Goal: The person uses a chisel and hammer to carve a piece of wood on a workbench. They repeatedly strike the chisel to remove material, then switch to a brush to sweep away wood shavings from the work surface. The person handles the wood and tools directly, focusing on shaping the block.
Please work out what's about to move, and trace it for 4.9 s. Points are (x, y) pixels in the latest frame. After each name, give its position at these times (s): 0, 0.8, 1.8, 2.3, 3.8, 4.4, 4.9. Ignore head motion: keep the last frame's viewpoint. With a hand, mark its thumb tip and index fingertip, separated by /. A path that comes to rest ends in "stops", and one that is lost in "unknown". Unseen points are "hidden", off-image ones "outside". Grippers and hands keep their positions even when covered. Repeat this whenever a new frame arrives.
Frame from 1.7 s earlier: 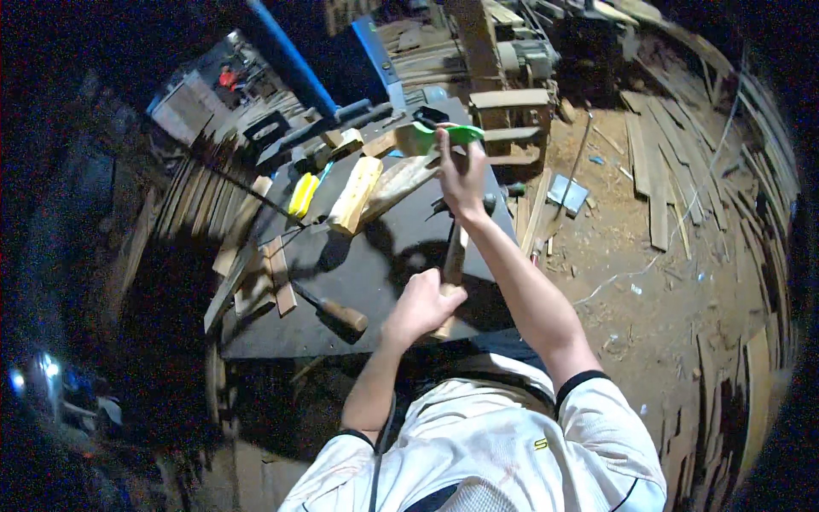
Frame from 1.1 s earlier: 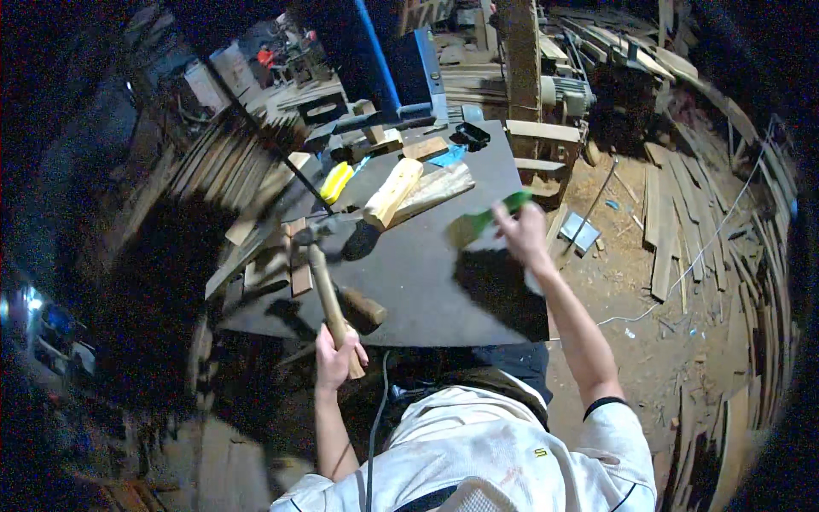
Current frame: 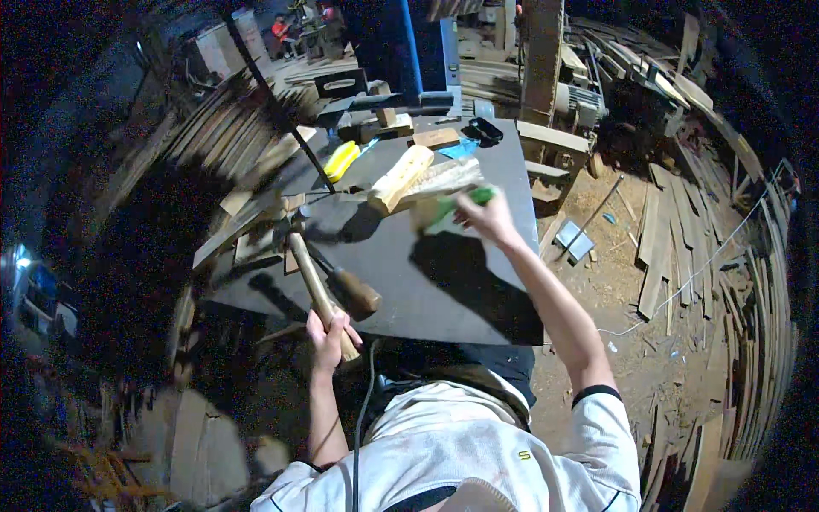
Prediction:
green-handled paintbrush: (450, 206) (450, 308) (595, 303) (456, 281) (420, 220) (431, 267) (451, 283)
right hand: (463, 195)/(464, 196) (467, 301)/(470, 300) (597, 307)/(593, 308) (463, 291)/(466, 280) (427, 218)/(430, 213) (442, 267)/(445, 261) (469, 286)/(472, 285)

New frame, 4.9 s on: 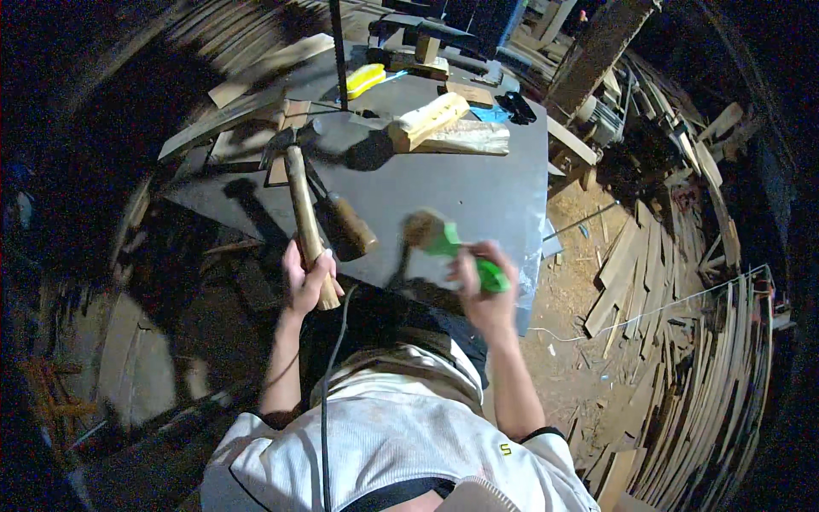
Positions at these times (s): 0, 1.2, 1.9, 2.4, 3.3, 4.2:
claw hammer with wooden handle: (306, 215) (305, 215) (305, 212) (301, 214) (407, 243) (290, 196)
green-handled paintbrush: (453, 247) (566, 170) (566, 146) (562, 144) (549, 277) (517, 268)
left hand: (329, 253)/(319, 244) (321, 251)/(314, 242) (318, 255)/(311, 243) (323, 253)/(316, 237) (386, 305)/(381, 285) (306, 237)/(303, 223)
right hand: (473, 257)/(473, 256) (573, 166)/(572, 170) (562, 138)/(561, 140) (588, 144)/(588, 148) (562, 287)/(557, 286) (514, 282)/(522, 269)

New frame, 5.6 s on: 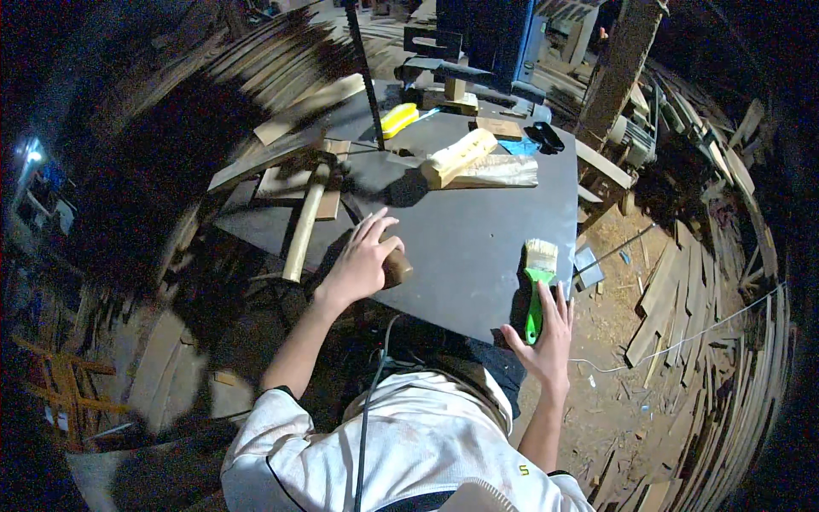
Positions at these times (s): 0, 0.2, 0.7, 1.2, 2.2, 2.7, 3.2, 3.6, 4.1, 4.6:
claw hammer with wooden handle: (308, 218) (308, 218) (308, 218) (308, 218) (407, 239) (540, 327) (529, 330) (525, 332) (521, 334) (525, 325)
wooden-handled chisel: (384, 248) (386, 246) (465, 264) (470, 264) (463, 266) (462, 259) (439, 258) (367, 231) (358, 203) (358, 203)
left hand: (380, 260)/(398, 248) (401, 266)/(405, 260) (491, 316)/(491, 303) (416, 251)/(417, 222) (370, 277)/(373, 280) (477, 307)/(477, 283) (455, 295)/(452, 271) (377, 252)/(380, 244) (347, 162)/(343, 158) (339, 127)/(334, 125)
right hand: (507, 329)/(543, 283) (502, 336)/(543, 283) (482, 319)/(501, 283) (493, 306)/(506, 288) (459, 308)/(471, 278) (504, 311)/(499, 315) (500, 317)/(497, 319) (501, 315)/(495, 319) (502, 315)/(499, 324) (492, 335)/(500, 341)

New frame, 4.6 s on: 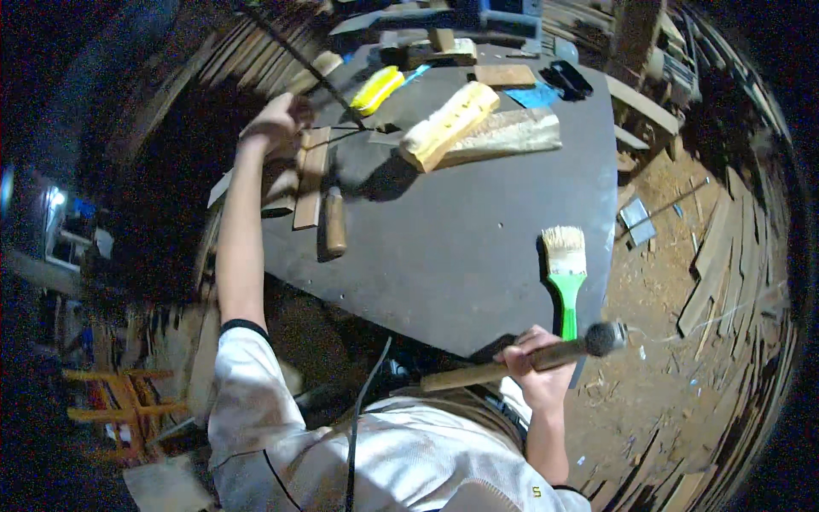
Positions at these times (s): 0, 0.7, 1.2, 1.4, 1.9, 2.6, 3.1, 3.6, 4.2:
long weathered wood slat: (230, 179) (230, 179) (230, 179) (230, 179) (230, 179) (237, 166) (225, 132) (290, 94) (299, 103)
left hand: (311, 116)/(308, 113) (307, 114)/(304, 109) (316, 165)/(305, 165) (287, 149)/(279, 154) (316, 221)/(301, 210) (256, 154)/(254, 155) (214, 133)/(207, 140) (330, 74)/(320, 69) (324, 198)/(295, 200)
right hand: (501, 354)/(513, 358) (516, 364)/(530, 363) (516, 368)/(526, 363) (529, 367)/(535, 362) (533, 353)/(539, 354) (542, 339)/(551, 348) (537, 348)/(544, 356) stops

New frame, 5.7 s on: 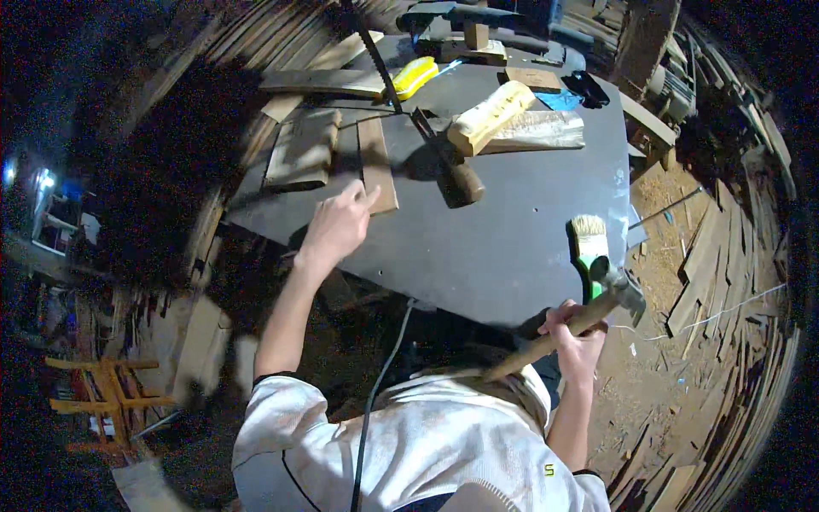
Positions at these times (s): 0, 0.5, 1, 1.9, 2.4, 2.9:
claw hammer with wooden handle: (569, 329) (569, 331) (565, 332) (565, 331) (551, 308) (524, 311)
thin flat reddish wood strip: (376, 164) (427, 253) stops
left hand: (364, 207)/(377, 188) (439, 251)/(444, 239) (443, 250)/(443, 243) (448, 262)/(446, 258) (454, 270)/(444, 239) (455, 273)/(437, 223)
right hand: (550, 319)/(557, 322) (549, 319)/(551, 324) (549, 319)/(551, 319) (551, 315)/(553, 312) (536, 307)/(527, 292) (502, 314)/(511, 312)

